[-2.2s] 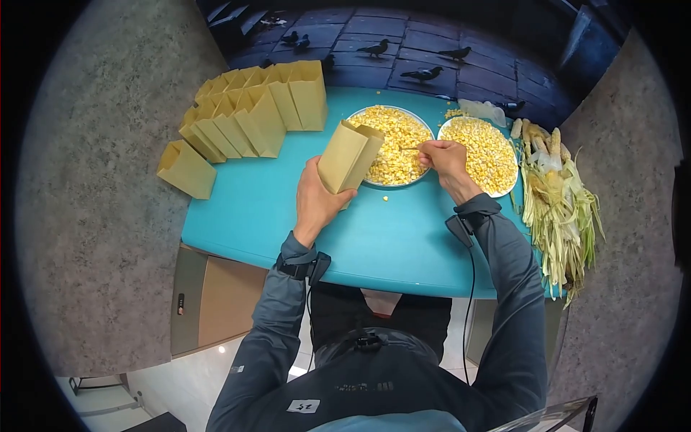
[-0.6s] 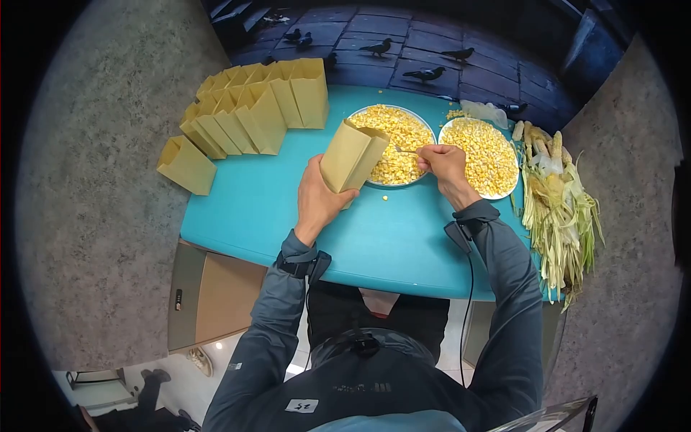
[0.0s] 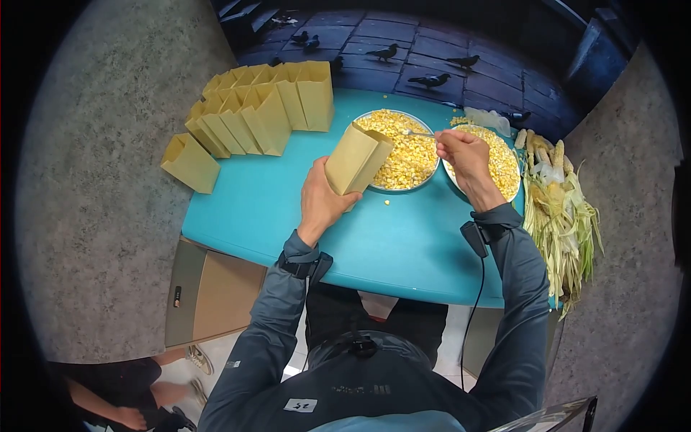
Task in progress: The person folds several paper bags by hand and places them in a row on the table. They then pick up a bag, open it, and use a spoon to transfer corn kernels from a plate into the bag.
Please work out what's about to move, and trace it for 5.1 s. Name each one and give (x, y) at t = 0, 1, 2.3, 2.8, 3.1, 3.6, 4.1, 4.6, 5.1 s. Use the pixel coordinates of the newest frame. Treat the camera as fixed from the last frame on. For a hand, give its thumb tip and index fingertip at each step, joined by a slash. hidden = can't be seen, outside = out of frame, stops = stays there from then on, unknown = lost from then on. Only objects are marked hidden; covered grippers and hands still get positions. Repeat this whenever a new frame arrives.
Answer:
metal spoon: (422, 134) (415, 157) (398, 127) (414, 154) (412, 152) (419, 133) (411, 133) (409, 156) (420, 134)
right hand: (438, 135)/(438, 135) (424, 155)/(425, 157) (417, 136)/(420, 135) (424, 152)/(426, 154) (424, 153)/(425, 153) (434, 132)/(437, 132) (426, 140)/(427, 138) (421, 156)/(421, 158) (436, 136)/(436, 135)

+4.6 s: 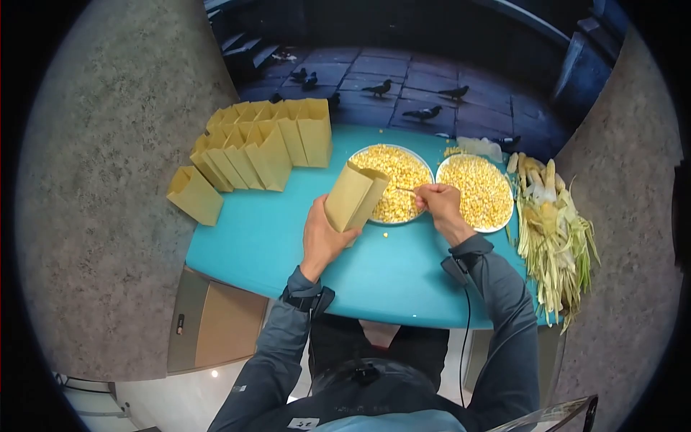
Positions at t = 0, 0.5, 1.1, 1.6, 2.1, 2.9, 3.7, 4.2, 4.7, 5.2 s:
metal spoon: (405, 189) (414, 168) (420, 183) (407, 185) (403, 164) (404, 191) (407, 167) (413, 164) (404, 190) (417, 168)
right hand: (416, 188)/(417, 190) (429, 169)/(429, 168) (429, 181)/(430, 182) (419, 185)/(421, 185) (420, 164)/(421, 165) (413, 190)/(414, 190) (423, 166)/(425, 166) (427, 176)/(427, 174) (412, 189)/(412, 191) (432, 167)/(434, 168)

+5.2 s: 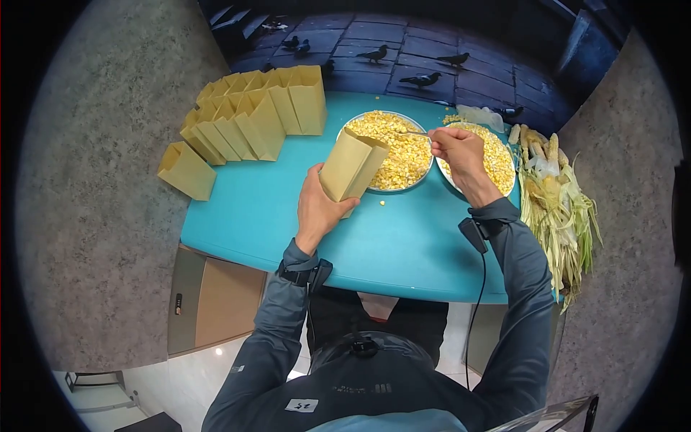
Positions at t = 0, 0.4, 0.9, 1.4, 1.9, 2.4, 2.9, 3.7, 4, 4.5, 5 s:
brown paper bag: (352, 165) (355, 163) (351, 164) (354, 166) (354, 165) (348, 163) (341, 169) (328, 193) (280, 193) (211, 171) (207, 175)
metal spoon: (415, 133) (389, 143) (418, 148) (405, 151) (394, 139) (408, 156) (408, 160) hidden hidden hidden (404, 163)
left hand: (356, 200)/(324, 166) (356, 200)/(324, 163) (355, 199)/(323, 165) (357, 201)/(324, 165) (357, 201)/(326, 166) (353, 197)/(320, 167) (347, 200)/(313, 175) (330, 223)/(292, 196) (293, 231)/(258, 212) (268, 260)/(239, 250) (267, 257)/(244, 246)
right hand: (431, 133)/(433, 133) (399, 145)/(401, 145) (428, 148)/(429, 148) (418, 151)/(419, 152) (414, 136)/(416, 138) (421, 154)/(422, 155) (419, 163)/(422, 166) (339, 188)/(340, 178) (260, 183)/(259, 173) (188, 165)/(189, 158) (188, 174)/(187, 166)

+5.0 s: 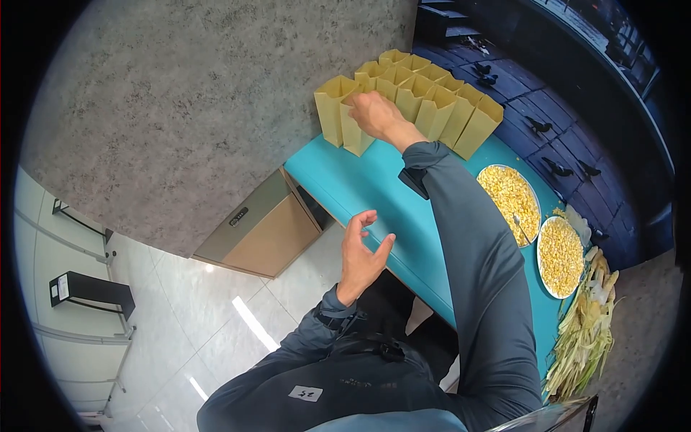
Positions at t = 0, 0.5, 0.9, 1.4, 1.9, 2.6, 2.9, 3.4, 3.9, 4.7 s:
brown paper bag: (434, 114) (428, 128) (438, 145) (456, 237) (458, 241) (438, 222) (420, 212) (408, 206) (439, 217) (492, 202)
metal spoon: (521, 228) (521, 228) (521, 228) (521, 228) (521, 228) (526, 230) (527, 227) (541, 225) (524, 219) (552, 212)
left hand: (391, 236)/(374, 213) (403, 233)/(390, 212) (418, 209)/(395, 163) (436, 270)/(458, 206) (440, 266)/(453, 214) (443, 255)/(438, 200) (432, 248)/(422, 197) (424, 242)/(410, 192) (441, 247)/(437, 195) (482, 235)/(482, 188)
right hand: (353, 114)/(353, 107) (426, 106)/(435, 98) (453, 158)/(456, 152) (481, 272)/(488, 262) (485, 285)/(496, 268) (531, 244)/(540, 243) (532, 235)/(536, 236) (546, 229)/(548, 228) (532, 226)/(532, 226) (557, 230)/(558, 228)

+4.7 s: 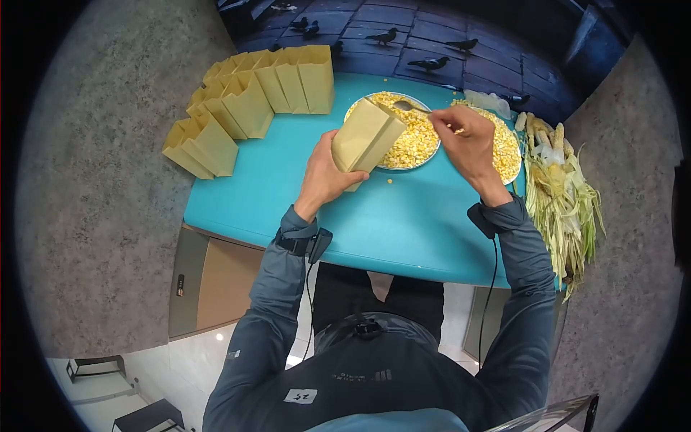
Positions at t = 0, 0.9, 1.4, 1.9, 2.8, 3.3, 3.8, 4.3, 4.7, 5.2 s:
brown paper bag: (366, 137) (342, 152) (356, 143) (370, 140) (352, 144) (369, 141) (368, 144) (351, 141) (353, 142) (372, 139)
metal spoon: (416, 109) (426, 144) (422, 123) (412, 112) (416, 130) (412, 120) (401, 116) (413, 135) (417, 126) (407, 116)
left hand: (365, 176)/(339, 132) (349, 190)/(319, 150) (356, 183)/(329, 139) (369, 179)/(344, 135) (354, 182)/(327, 141) (367, 177)/(342, 135) (365, 182)/(340, 138) (355, 178)/(328, 140) (358, 180)/(329, 140) (374, 178)/(346, 136)
right hand: (437, 122)/(436, 120) (434, 143)/(436, 143) (439, 126)/(441, 126) (432, 123)/(431, 123) (428, 132)/(429, 131) (426, 120)/(428, 120) (427, 124)/(426, 123) (419, 135)/(422, 137) (426, 128)/(428, 127) (423, 118)/(425, 117)

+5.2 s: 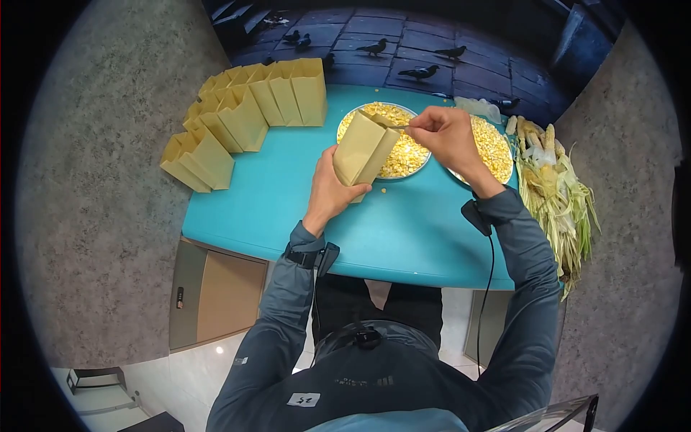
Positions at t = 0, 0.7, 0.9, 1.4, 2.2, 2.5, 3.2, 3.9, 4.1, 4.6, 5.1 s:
brown paper bag: (365, 149) (342, 155) (340, 154) (356, 148) (339, 152) (343, 152) (365, 150) (338, 155) (338, 156) (360, 151) (356, 152)
metal spoon: (398, 126) (404, 146) (405, 142) (409, 116) (403, 144) (403, 142) (395, 124) (397, 146) (398, 142) (412, 117) (415, 132)
left hand: (368, 188)/(340, 147) (350, 190)/(319, 156) (349, 190)/(317, 156) (358, 185)/(329, 146) (349, 186)/(317, 154) (351, 189)/(321, 155) (369, 188)/(340, 150) (349, 190)/(314, 157) (348, 191)/(314, 158) (364, 189)/(333, 152) (363, 189)/(331, 154)
right hand: (414, 127)/(416, 126) (410, 144)/(412, 145) (414, 142)/(416, 142) (424, 117)/(427, 115) (414, 147)/(415, 149) (412, 143)/(414, 142) (415, 132)/(416, 129) (405, 145)/(407, 146) (409, 143)/(410, 143) (429, 120)/(431, 119) (426, 137)/(428, 136)

